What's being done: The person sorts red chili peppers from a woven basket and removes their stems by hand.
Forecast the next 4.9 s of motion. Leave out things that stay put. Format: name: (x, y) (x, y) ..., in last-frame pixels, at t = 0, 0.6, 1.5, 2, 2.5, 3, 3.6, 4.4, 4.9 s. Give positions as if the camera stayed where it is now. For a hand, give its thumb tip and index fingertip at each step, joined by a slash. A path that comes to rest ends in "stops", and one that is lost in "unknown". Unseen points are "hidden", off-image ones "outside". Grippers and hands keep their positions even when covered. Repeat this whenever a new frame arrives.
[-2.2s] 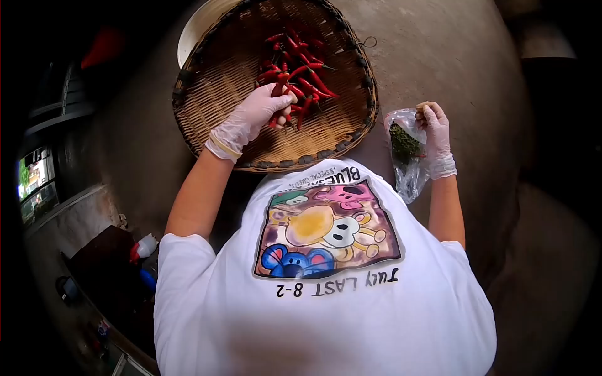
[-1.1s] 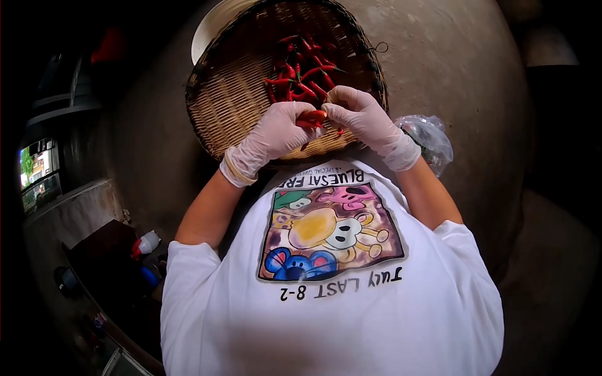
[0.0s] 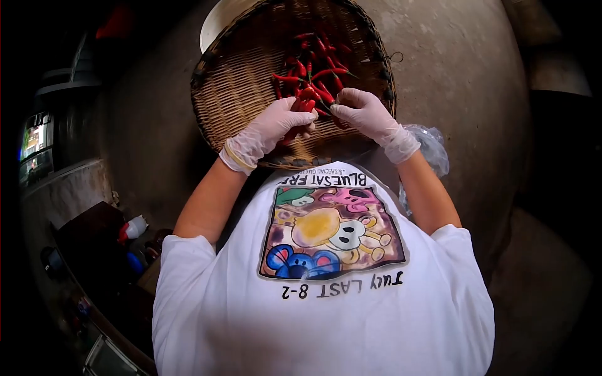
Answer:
bunch of red chili peppers: (303, 107) (318, 105) (319, 108) (312, 97) (319, 105) (300, 93) (213, 34) hidden hidden
bunch of red chili peppers: hidden hidden hidden hidden hidden hidden hidden (323, 76) (319, 94)
left hand: (317, 115)/(318, 113) (332, 115)/(331, 109) (332, 116)/(330, 116) (330, 105)/(329, 105) (328, 94)/(333, 104) (307, 85)/(317, 86) (219, 23)/(233, 20) (280, 45)/(288, 43) (323, 110)/(330, 112)
right hand: (334, 107)/(337, 107) (341, 105)/(338, 108) (341, 117)/(335, 116) (328, 122)/(324, 122) (344, 139)/(333, 135) (431, 152)/(431, 149) (431, 126)/(425, 124) (334, 83)/(341, 75) (332, 98)/(333, 99)

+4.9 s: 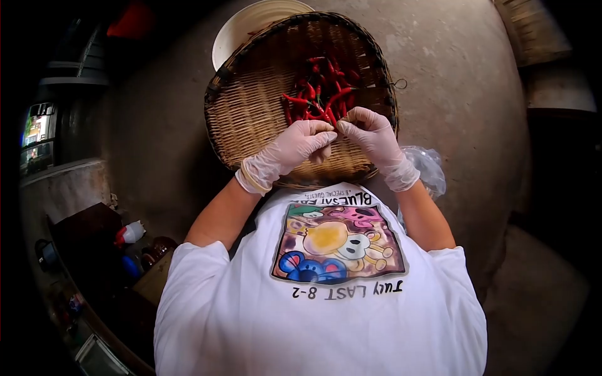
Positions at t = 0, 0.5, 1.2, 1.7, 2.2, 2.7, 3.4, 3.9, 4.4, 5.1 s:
bunch of red chili peppers: (329, 118) (319, 125) (322, 120) (311, 132) (284, 105) (290, 84) (320, 113) (321, 120) (324, 126) (234, 25)
left hand: (333, 134)/(338, 136) (322, 128)/(331, 133) (318, 113)/(330, 118) (317, 117)/(320, 136) (290, 97)/(281, 113) (304, 88)/(298, 95) (342, 117)/(335, 115) (320, 96)/(328, 111) (327, 106)/(335, 121) (239, 8)/(242, 7)
right hand: (341, 123)/(342, 124) (363, 91)/(360, 88) (342, 128)/(348, 123) (324, 173)/(318, 167) (373, 133)/(361, 145) (366, 131)/(357, 141) (330, 132)/(326, 122) (369, 115)/(357, 127) (341, 139)/(336, 147) (430, 155)/(426, 155)

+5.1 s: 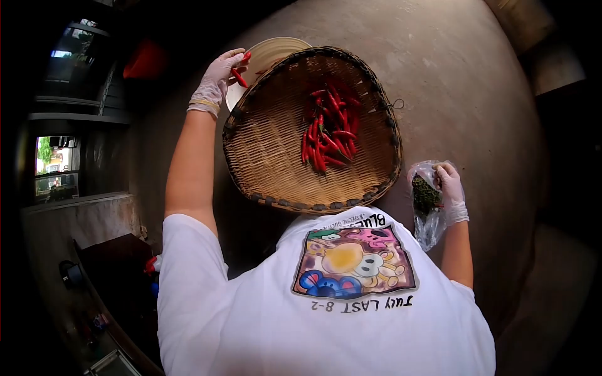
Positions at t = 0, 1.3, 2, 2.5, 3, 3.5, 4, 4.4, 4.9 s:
bunch of red chili peppers: hidden (320, 132) (343, 151) (343, 150) (341, 151) (344, 157) (343, 168) (341, 170) (348, 174)
left hand: (241, 54)/(245, 52) (327, 136)/(318, 127) (347, 157)/(354, 163) (347, 154)/(352, 157) (346, 153)/(348, 153) (343, 153)/(352, 161) (344, 159)/(352, 174) (340, 159)/(350, 177) (349, 165)/(356, 183)
right hand: (438, 167)/(434, 167) (440, 154)/(433, 153) (358, 143)/(355, 139) (359, 141)/(357, 140) (356, 143)/(356, 140) (375, 138)/(369, 136) (362, 164)/(353, 159) (356, 166)/(351, 160) (373, 160)/(364, 162)

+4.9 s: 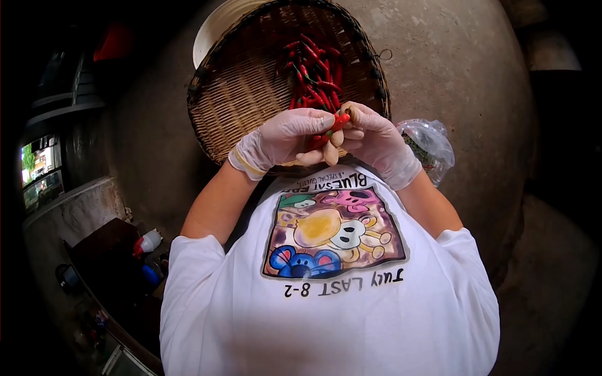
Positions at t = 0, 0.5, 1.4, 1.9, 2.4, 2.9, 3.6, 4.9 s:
bunch of red chili peppers: (328, 130) (328, 113) (230, 64) (194, 30) hidden hidden hidden hidden
bunch of red chili peppers: hidden hidden hidden hidden hidden (293, 65) (308, 92) (316, 108)
dark shriveled chili pepper: hidden hidden hidden hidden hidden hidden (315, 92) (414, 126)
left hand: (328, 119)/(338, 140) (331, 113)/(339, 117) (232, 54)/(245, 53) (197, 32)/(201, 30) (292, 61)/(302, 56) (293, 73)/(298, 58) (306, 85)/(313, 70) (314, 93)/(328, 94)
right hand: (357, 113)/(347, 115) (339, 116)/(337, 116) (436, 115)/(433, 113) (432, 129)/(429, 128) (413, 122)/(409, 122) (411, 122)/(406, 121) (320, 105)/(320, 94) (426, 118)/(424, 118)

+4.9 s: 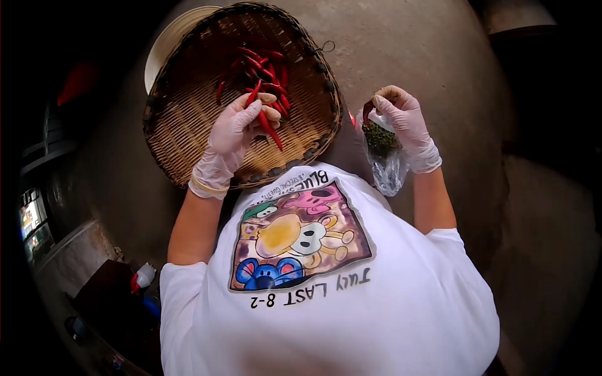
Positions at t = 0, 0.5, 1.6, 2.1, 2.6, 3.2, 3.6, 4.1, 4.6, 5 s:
bunch of red chili peppers: (262, 115) (288, 122) (290, 113) (266, 111) (281, 105) (244, 107) (256, 125) (243, 123) (248, 140) (239, 129)
left hand: (257, 101)/(272, 98) (289, 107)/(304, 92) (294, 125)/(298, 98) (281, 113)/(274, 93) (286, 96)/(288, 96) (254, 110)/(239, 110) (267, 120)/(243, 119) (258, 115)/(254, 112) (266, 132)/(266, 133) (250, 107)/(256, 120)
right hand: (377, 100)/(375, 101) (342, 114)/(333, 107) (295, 111)/(291, 108) (287, 125)/(283, 120) (294, 129)/(292, 127) (319, 96)/(314, 109) (304, 108)/(302, 121) (299, 112)/(297, 122) (270, 121)/(272, 132) (298, 105)/(293, 124)

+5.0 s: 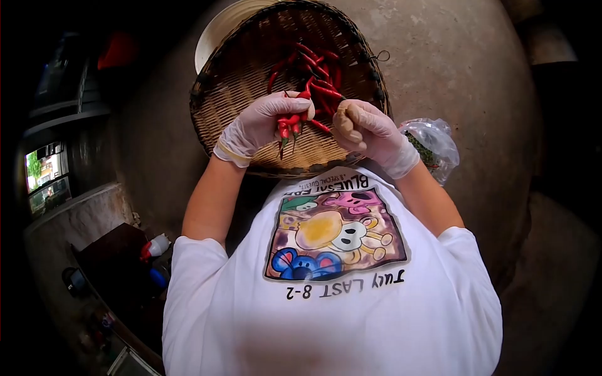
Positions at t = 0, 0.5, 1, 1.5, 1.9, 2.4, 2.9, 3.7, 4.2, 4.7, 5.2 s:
bunch of red chili peppers: (292, 120) (306, 114) (318, 111) (317, 121) (325, 124) (327, 116) (312, 107) (307, 102) (304, 106) (292, 98) (243, 75)
left hand: (306, 101)/(309, 115) (310, 95)/(319, 103) (325, 107)/(323, 102) (325, 118)/(323, 106) (333, 123)/(329, 110) (318, 126)/(314, 117) (321, 92)/(322, 89) (311, 87)/(311, 83) (308, 91)/(314, 97) (289, 81)/(301, 85) (243, 59)/(258, 63)
right hand: (354, 108)/(346, 125) (321, 117)/(316, 123) (347, 104)/(338, 108) (325, 118)/(322, 108) (336, 111)/(332, 109) (348, 114)/(350, 113) (334, 121)/(333, 127) (334, 118)/(326, 120) (380, 121)/(371, 126) (437, 145)/(431, 148) (430, 139)/(425, 140)

